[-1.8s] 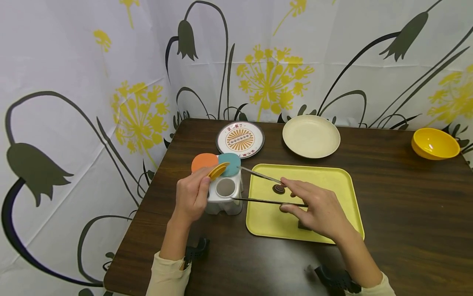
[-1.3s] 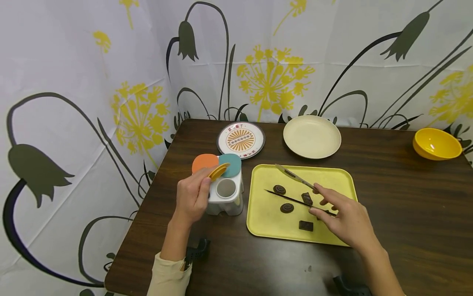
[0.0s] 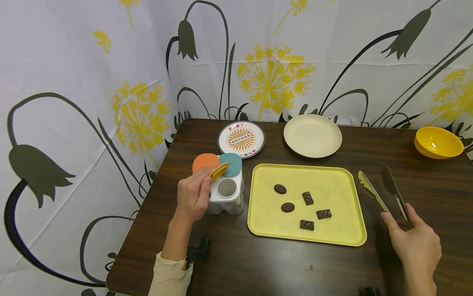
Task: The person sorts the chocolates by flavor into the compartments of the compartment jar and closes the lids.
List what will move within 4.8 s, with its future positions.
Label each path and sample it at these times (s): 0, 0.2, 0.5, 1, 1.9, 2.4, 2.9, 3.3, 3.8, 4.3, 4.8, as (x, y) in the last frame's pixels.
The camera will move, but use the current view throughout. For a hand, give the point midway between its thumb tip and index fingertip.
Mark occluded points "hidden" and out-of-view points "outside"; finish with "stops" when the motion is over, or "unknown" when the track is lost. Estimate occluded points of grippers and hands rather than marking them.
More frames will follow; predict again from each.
metal tongs: (392, 210) (394, 211) (396, 213) (397, 215) (396, 216) stops
right hand: (385, 206) (386, 208) (387, 211) (387, 212) (387, 211) (391, 209) (354, 195) (311, 191) (261, 190) (237, 182) (222, 178)

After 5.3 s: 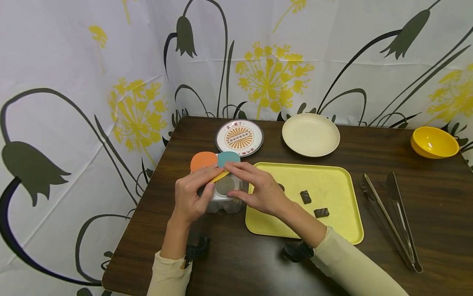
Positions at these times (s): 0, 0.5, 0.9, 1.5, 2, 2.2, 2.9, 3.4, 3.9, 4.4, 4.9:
left hand: (209, 176) (212, 183) stops
right hand: (218, 182) (220, 187) (221, 189) (219, 194) (218, 196) (218, 195) (218, 195) (218, 195) (219, 197) (222, 198) (226, 173)

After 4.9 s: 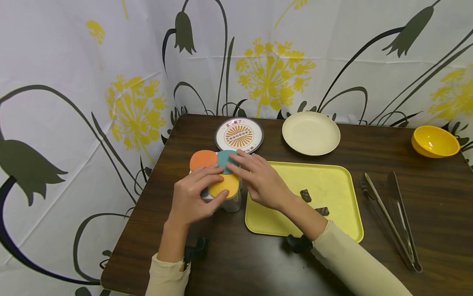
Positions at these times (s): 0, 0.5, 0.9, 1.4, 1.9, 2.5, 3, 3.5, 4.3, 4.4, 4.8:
left hand: (217, 185) (221, 187) (219, 188) (210, 189) (206, 190) (218, 191) (218, 189) (218, 188) (215, 182) (214, 180) (210, 176)
right hand: (226, 172) (226, 171) (225, 175) (222, 184) (220, 190) (220, 189) (221, 189) (222, 188) (219, 183) (220, 181) (225, 174)

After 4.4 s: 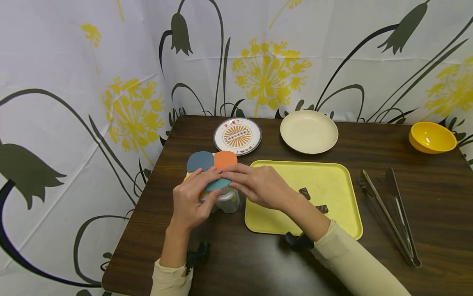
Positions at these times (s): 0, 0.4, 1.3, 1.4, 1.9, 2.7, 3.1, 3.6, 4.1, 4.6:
left hand: (212, 180) (208, 176) (205, 171) stops
right hand: (218, 181) (223, 174) (224, 171) (224, 171) (224, 171) (289, 172) (357, 180) (384, 197) (379, 201) (382, 200)

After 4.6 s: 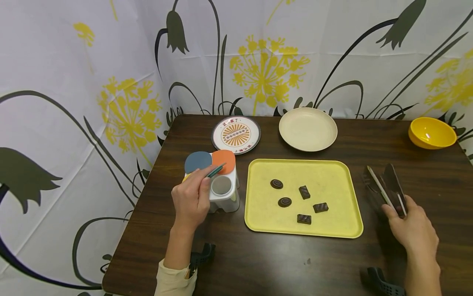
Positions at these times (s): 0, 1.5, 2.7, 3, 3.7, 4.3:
metal tongs: (395, 206) (356, 216) (357, 213) (353, 207) stops
rectangular ridged dark chocolate: (321, 208) (321, 208) (321, 203) (318, 196) (320, 199) (321, 199)
right hand: (382, 198) (342, 215) (342, 211) (338, 207) (340, 205) (342, 206)

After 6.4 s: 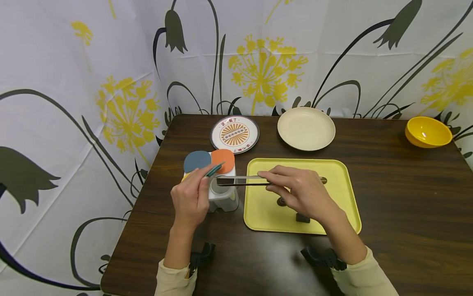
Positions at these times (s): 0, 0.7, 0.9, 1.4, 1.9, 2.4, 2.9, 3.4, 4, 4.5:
metal tongs: (263, 181) (257, 182) (257, 182) (257, 183) (284, 175) (319, 180) (330, 194) (333, 198) (335, 197) (336, 194)
rectangular ridged dark chocolate: (225, 181) (219, 183) (223, 190) hidden hidden hidden hidden hidden hidden hidden
right hand: (254, 182) (247, 182) (246, 183) (248, 184) (275, 177) (306, 180) (316, 193) (319, 196) (322, 195) (322, 193)

